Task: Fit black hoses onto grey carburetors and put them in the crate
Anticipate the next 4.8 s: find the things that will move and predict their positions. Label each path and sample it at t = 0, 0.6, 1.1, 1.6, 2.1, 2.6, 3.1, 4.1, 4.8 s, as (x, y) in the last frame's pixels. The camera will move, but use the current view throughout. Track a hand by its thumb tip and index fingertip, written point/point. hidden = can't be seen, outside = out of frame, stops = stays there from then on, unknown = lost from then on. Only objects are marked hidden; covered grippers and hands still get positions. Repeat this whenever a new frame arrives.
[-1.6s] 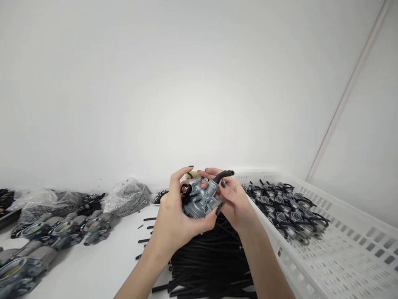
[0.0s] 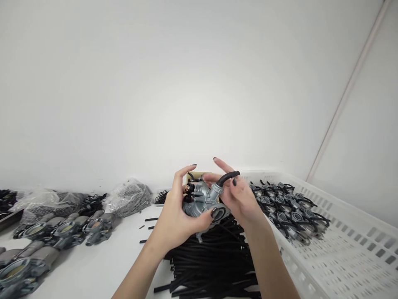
grey metal carburetor: (203, 202) (197, 194) (147, 177) (165, 178) (167, 179) (169, 180) (172, 180) (176, 183) (211, 216)
metal cap with curved black sleeve: (225, 179) (196, 157) (124, 160) (149, 153) (153, 153) (158, 151) (164, 150) (167, 152) (230, 202)
long black rubber hose: hidden hidden (196, 214) (242, 171) (221, 174) (237, 171) (243, 194) (237, 180) (229, 176)
left hand: (211, 208)/(196, 168) (195, 180)/(198, 169) (121, 168)/(139, 167) (153, 167)/(162, 166) (160, 169)/(161, 165) (166, 168)/(155, 162) (174, 169)/(157, 161) (168, 169)/(163, 162) (212, 197)/(217, 192)
right hand: (228, 181)/(216, 164) (234, 171)/(223, 163) (195, 219)/(207, 218) (241, 166)/(272, 154) (224, 172)/(217, 172) (225, 170)/(220, 174) (199, 189)/(198, 191) (210, 182)/(211, 183) (223, 177)/(224, 185)

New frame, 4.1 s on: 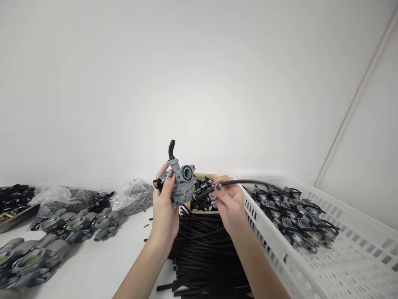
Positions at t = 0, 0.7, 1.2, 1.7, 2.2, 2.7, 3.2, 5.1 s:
grey metal carburetor: (180, 184) (212, 217) (182, 185) (178, 183) (181, 183) (185, 184) (196, 176) hidden
metal cap with curved black sleeve: (172, 154) (233, 204) (190, 162) (184, 158) (187, 156) (191, 157) (189, 153) hidden
long black rubber hose: (239, 182) (232, 178) (191, 193) (186, 189) (188, 185) (195, 188) (198, 187) hidden
left hand: (173, 170)/(168, 163) (215, 198)/(220, 193) (167, 169)/(177, 168) (159, 172)/(172, 167) (166, 172)/(174, 168) (186, 174)/(178, 167) (164, 173)/(172, 159) (159, 166)/(172, 168)
right hand: (213, 184)/(214, 184) (226, 179)/(227, 187) (196, 203)/(189, 198) (203, 200)/(193, 201) (201, 191)/(199, 194) (193, 192)/(200, 173) (193, 191)/(207, 160) (265, 163)/(268, 163)

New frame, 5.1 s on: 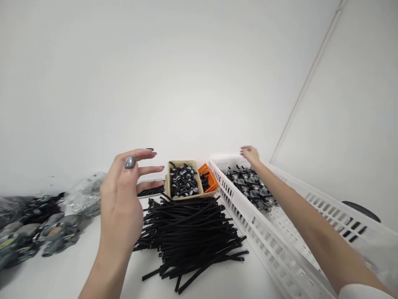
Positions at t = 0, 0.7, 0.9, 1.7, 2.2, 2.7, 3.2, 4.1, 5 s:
grey metal carburetor: (60, 235) (60, 235) (60, 235) (53, 214) (109, 178) (136, 201) (148, 188) (182, 186) (174, 179)
metal cap with curved black sleeve: hidden (187, 167) (200, 162) (223, 154) (214, 156) (191, 180) (192, 178) (205, 167) (211, 166)
left hand: (135, 153)/(152, 155) (143, 159)/(154, 158) (119, 171)/(111, 169) (73, 197)/(60, 201) (61, 177)/(111, 156) (111, 230)/(131, 158) (154, 201)/(107, 161) (207, 198)/(170, 172) (189, 185)/(165, 168)
right hand: (239, 147)/(240, 147) (185, 164)/(186, 160) (200, 161)/(199, 155) (225, 154)/(223, 148) (213, 156)/(208, 153) (189, 181)/(185, 178) (193, 179)/(187, 173) (206, 161)/(193, 162) (205, 167)/(199, 164)

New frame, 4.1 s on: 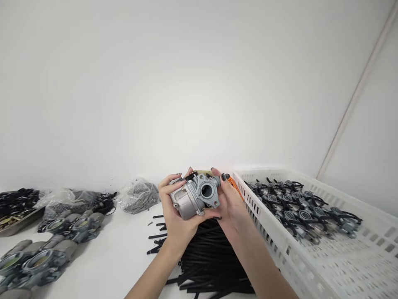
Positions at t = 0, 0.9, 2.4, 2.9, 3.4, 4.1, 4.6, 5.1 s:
grey metal carburetor: (194, 196) (187, 189) (191, 200) (187, 195) (191, 193) (188, 193) (188, 192) (198, 200)
metal cap with curved black sleeve: (220, 179) (223, 178) (226, 178) (225, 179) (225, 181) (225, 179) (226, 178) (229, 177)
left hand: (219, 211)/(185, 182) (201, 195)/(183, 178) (210, 205)/(178, 188) (202, 197)/(179, 183) (193, 186)/(192, 177) (204, 193)/(182, 183) (200, 188)/(189, 180) (217, 204)/(186, 188)
right hand: (220, 173)/(209, 173) (217, 179)/(212, 176) (217, 181)/(210, 173) (216, 181)/(210, 174) (216, 182)/(211, 173) (215, 181)/(213, 176) (217, 180)/(211, 174) (222, 178)/(215, 176)

